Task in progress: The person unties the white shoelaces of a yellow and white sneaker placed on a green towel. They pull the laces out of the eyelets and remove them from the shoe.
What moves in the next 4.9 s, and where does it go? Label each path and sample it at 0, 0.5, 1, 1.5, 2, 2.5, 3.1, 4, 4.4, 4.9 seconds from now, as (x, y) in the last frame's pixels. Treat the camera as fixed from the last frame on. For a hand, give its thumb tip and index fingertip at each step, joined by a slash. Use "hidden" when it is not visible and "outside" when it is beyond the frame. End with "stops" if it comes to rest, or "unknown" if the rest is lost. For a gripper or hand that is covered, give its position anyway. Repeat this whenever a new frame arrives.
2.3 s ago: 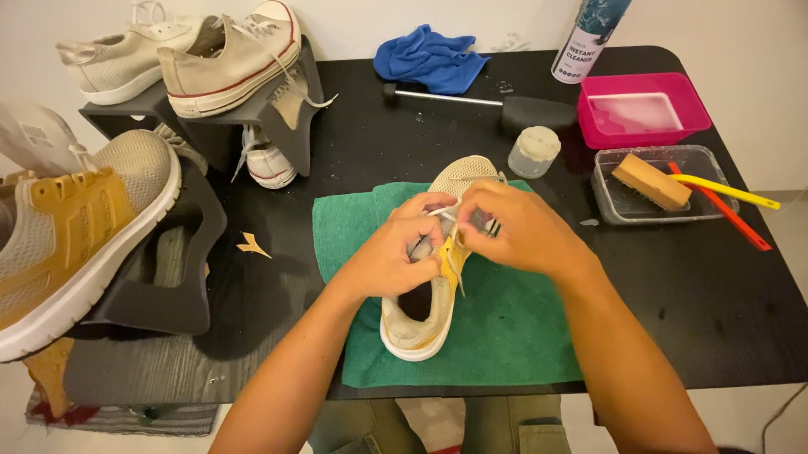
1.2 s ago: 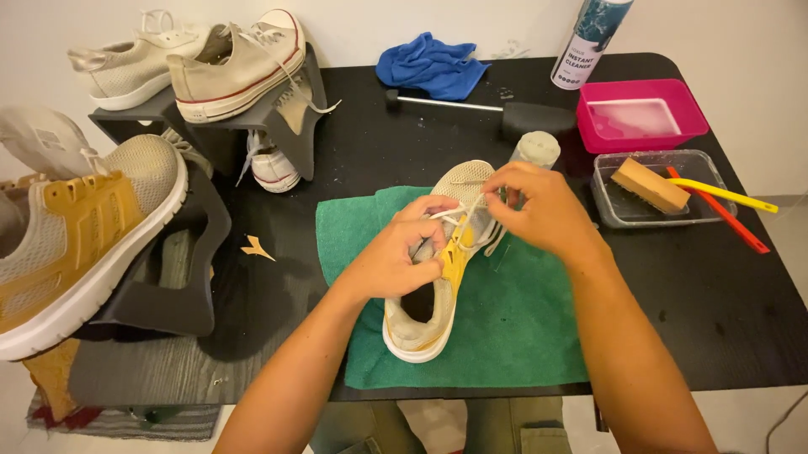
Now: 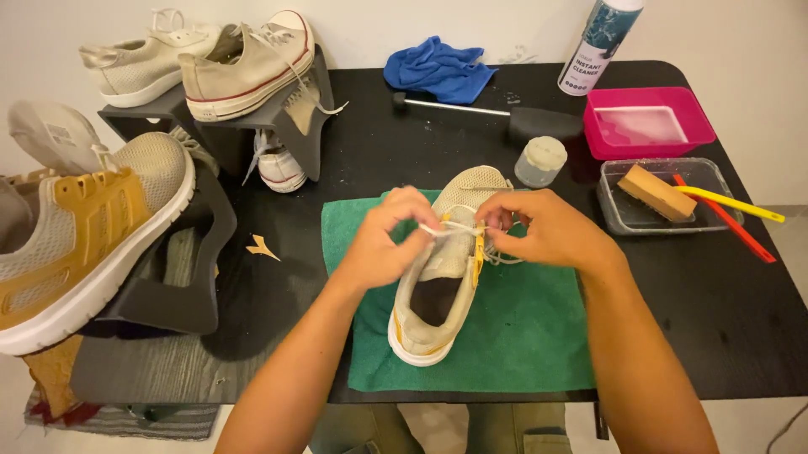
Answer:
white shoelace: (461, 230) (452, 220) (449, 225) (458, 224) (458, 223) (465, 215) (468, 221) (471, 211) (458, 224) (469, 213)
left hand: (430, 229)/(438, 234) (343, 165)/(357, 184) (385, 206)/(371, 188) (427, 233)/(434, 231) (440, 254)/(440, 228) (436, 252)/(440, 229) (439, 251)/(444, 229) (439, 248)/(447, 222) stops
right hand: (490, 238)/(484, 228) (569, 267)/(527, 248) (483, 228)/(476, 207) (463, 219)/(463, 224) (457, 235)/(456, 218) (485, 198)/(487, 199) (458, 233)/(452, 215) (500, 183)/(514, 185) (452, 230)/(455, 227) (495, 186)/(498, 189)

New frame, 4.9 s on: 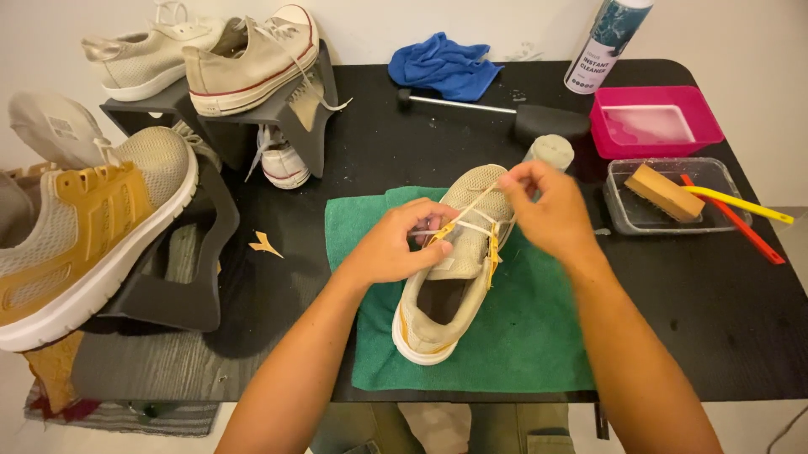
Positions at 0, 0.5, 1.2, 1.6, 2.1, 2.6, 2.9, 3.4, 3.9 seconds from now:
white shoelace: (476, 211) (462, 222) (477, 207) (462, 225) (478, 208) (471, 220) (466, 223) (477, 208) (487, 213)
right hand: (503, 183)/(505, 187) (456, 227)/(448, 219) (506, 178)/(513, 167) (463, 233)/(463, 231) (509, 173)/(504, 180) (471, 208)/(477, 197) (473, 234)/(470, 231) (501, 179)/(491, 191) (524, 164)/(531, 168)

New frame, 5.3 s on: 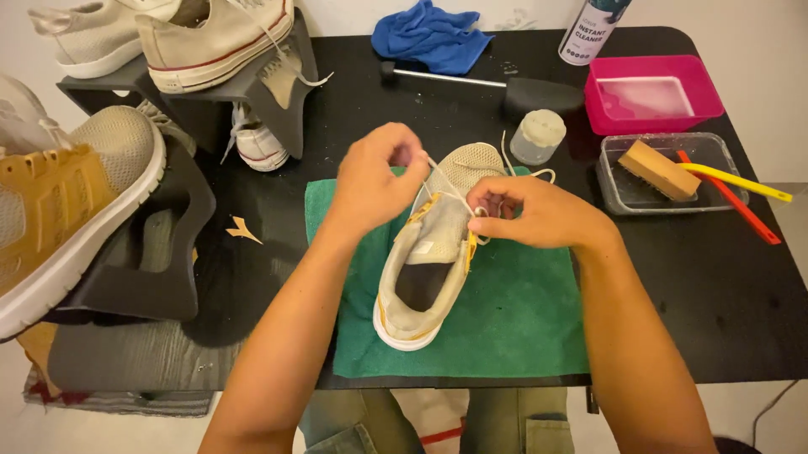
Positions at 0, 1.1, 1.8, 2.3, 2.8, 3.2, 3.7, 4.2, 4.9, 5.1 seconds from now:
white shoelace: (460, 198) (463, 180) (464, 182) (483, 171) (466, 182) (464, 176) (482, 184) (475, 191) (487, 194) (488, 196)
left hand: (427, 160)/(420, 160) (480, 216)/(474, 208) (473, 177)/(471, 178) (478, 207)/(474, 191) (471, 186)/(473, 185) (468, 175)/(466, 180) (475, 251)/(450, 231) (446, 255)/(445, 240) (444, 254)/(442, 241) (455, 223)/(450, 214)
right hand: (472, 228)/(477, 218) (468, 190)/(471, 176) (470, 195)/(468, 197) (499, 155)/(496, 157) (473, 198)/(471, 191) (467, 194)/(463, 187) (503, 148)/(498, 152) (483, 188)/(477, 192) (515, 175)/(510, 180) (519, 212)/(519, 223)

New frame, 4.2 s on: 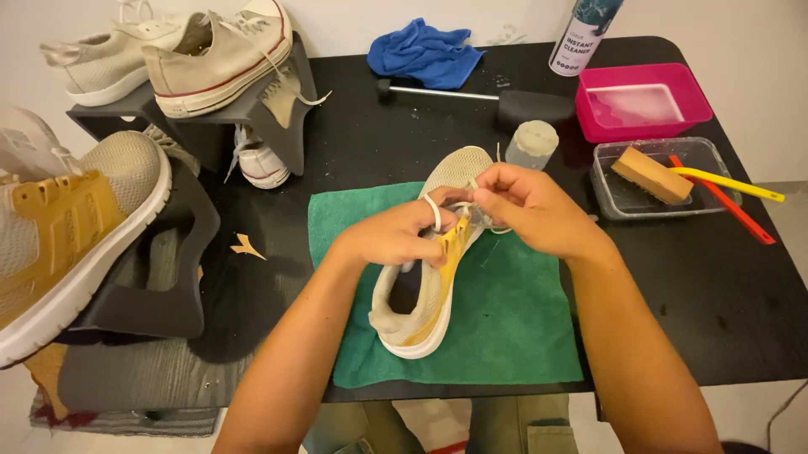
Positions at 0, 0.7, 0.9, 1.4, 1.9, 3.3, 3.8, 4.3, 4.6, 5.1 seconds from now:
white shoelace: (471, 202) (484, 204) (484, 206) (463, 169) (419, 207) (456, 194) (456, 196) (463, 196) (469, 195) (475, 202)
left hand: (445, 265)/(444, 250) (444, 264)/(441, 251) (453, 233)/(448, 225) (394, 172)/(421, 166) (332, 168)/(324, 228) (437, 230)/(428, 219) (476, 243)/(451, 210) (460, 264)/(457, 213) (455, 261)/(454, 214) (453, 263)/(453, 209)
right hand: (479, 198)/(473, 202) (510, 185)/(505, 190) (514, 221)/(515, 231) (527, 221)/(534, 241) (461, 214)/(449, 194) (473, 198)/(470, 197) (463, 193)/(470, 186) (472, 184)/(476, 181) (481, 181)/(485, 181) (495, 196)/(499, 173)

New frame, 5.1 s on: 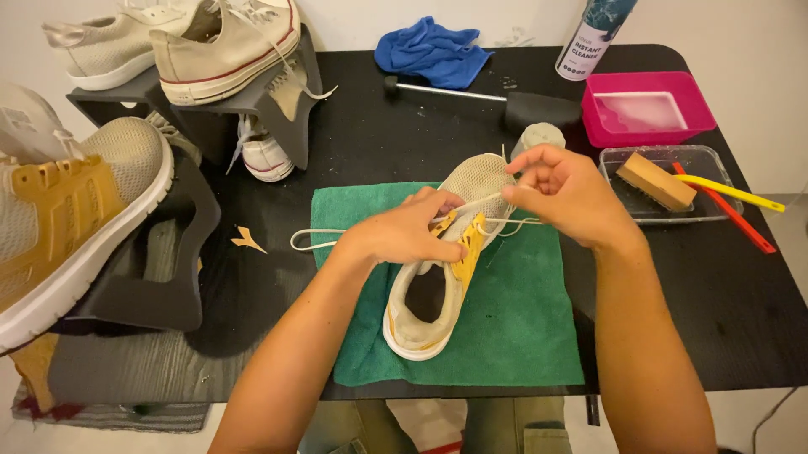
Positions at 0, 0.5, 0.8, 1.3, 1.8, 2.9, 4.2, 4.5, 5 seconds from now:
yellow and white sneaker: (444, 255) (445, 255) (445, 255) (450, 257) (456, 251) (454, 254) (472, 257) (475, 259) (471, 253)
white shoelace: (485, 202) (491, 211) (494, 199) (488, 184) (504, 165) (496, 182) (506, 199) (538, 196) (520, 195)
left hand: (461, 262)/(462, 208) (460, 262)/(462, 210) (462, 259)/(464, 207) (467, 199)/(472, 197) (480, 180)/(488, 174) (503, 167)/(487, 168) (486, 266)/(475, 260) (485, 267)/(473, 258) (481, 261)/(473, 250)
right hand: (505, 196)/(510, 173) (502, 227)/(514, 230) (512, 206)/(518, 199) (482, 192)/(500, 152) (496, 174)/(519, 146) (469, 230)/(465, 206) (514, 156)/(520, 206) (598, 116)/(575, 163) (498, 226)/(519, 218)

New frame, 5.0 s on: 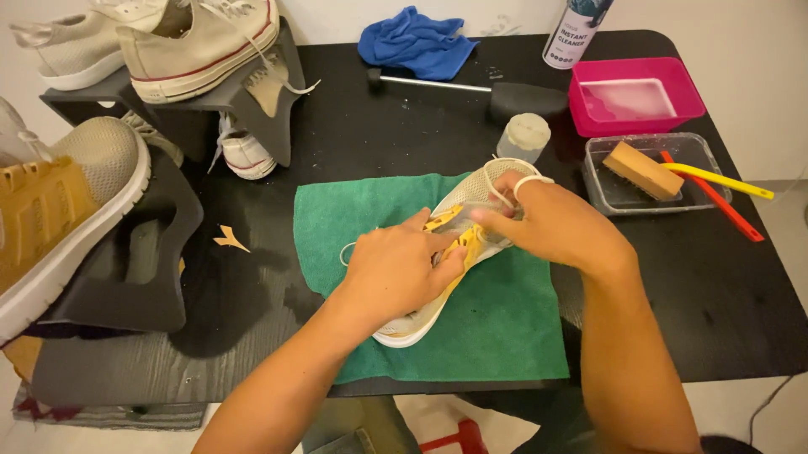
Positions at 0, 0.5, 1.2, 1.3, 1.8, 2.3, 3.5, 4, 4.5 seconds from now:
yellow and white sneaker: (449, 250) (440, 254) (439, 259) (437, 257) (437, 256) (433, 254) (439, 257) stops
white shoelace: (500, 189) (500, 189) (500, 193) (492, 203) (492, 193) (495, 164) (496, 203) (509, 192) (558, 149)
left hand: (459, 257)/(453, 246) (451, 244)/(461, 234) (450, 252)/(462, 235) (448, 251)/(460, 235) (450, 248)/(459, 235) (445, 241)/(456, 229) (453, 255)/(460, 238) stops
right hand: (477, 221)/(500, 212) (492, 216)/(493, 221) (472, 211)/(479, 194) (480, 247)/(476, 221) (485, 211)/(482, 214) (491, 162)/(481, 173) (479, 248)/(492, 219) (492, 203)/(505, 213) (568, 126)/(567, 138)

